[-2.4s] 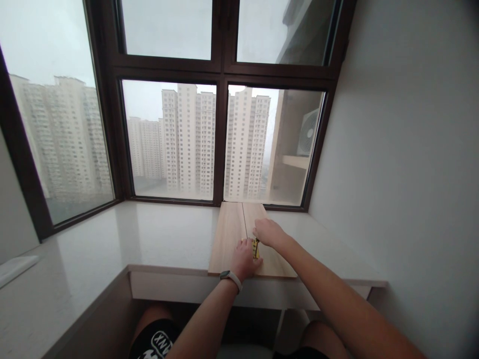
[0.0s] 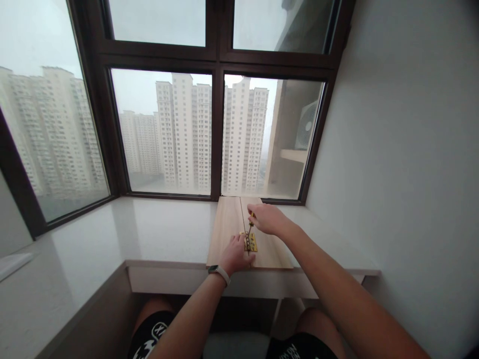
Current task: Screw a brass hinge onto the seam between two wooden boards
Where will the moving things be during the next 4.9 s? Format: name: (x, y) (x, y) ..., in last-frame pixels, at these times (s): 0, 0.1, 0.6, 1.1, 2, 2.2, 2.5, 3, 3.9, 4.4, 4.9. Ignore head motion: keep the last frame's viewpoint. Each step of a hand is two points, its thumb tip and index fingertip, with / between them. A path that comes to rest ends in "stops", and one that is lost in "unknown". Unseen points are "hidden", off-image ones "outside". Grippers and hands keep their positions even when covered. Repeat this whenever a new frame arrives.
yellow and black screwdriver: (251, 222) (253, 219) (275, 247) (273, 252) (292, 243) (291, 241) hidden hidden hidden hidden (294, 237)
two wooden boards joined by a brass hinge: (244, 227) (244, 227) (244, 227) (244, 227) (244, 227) (244, 227) (245, 227) (245, 226) (246, 215) (253, 184) (251, 170)
left hand: (254, 255)/(248, 237) (253, 256)/(248, 236) (254, 255)/(248, 235) (248, 245)/(245, 233) (214, 238)/(209, 233) (214, 236)/(209, 233) (218, 233)/(213, 232) (222, 228)/(218, 230) (225, 221)/(221, 221) (224, 205)/(218, 193) (223, 197)/(215, 189)
right hand: (251, 218)/(253, 216) (257, 216)/(260, 213) (278, 251)/(287, 261) (277, 258)/(277, 260) (294, 244)/(298, 247) (291, 242)/(297, 243) (270, 232)/(278, 234) (266, 229)/(271, 233) (270, 225)/(270, 223) (280, 214)/(284, 203) (277, 207)/(285, 197)

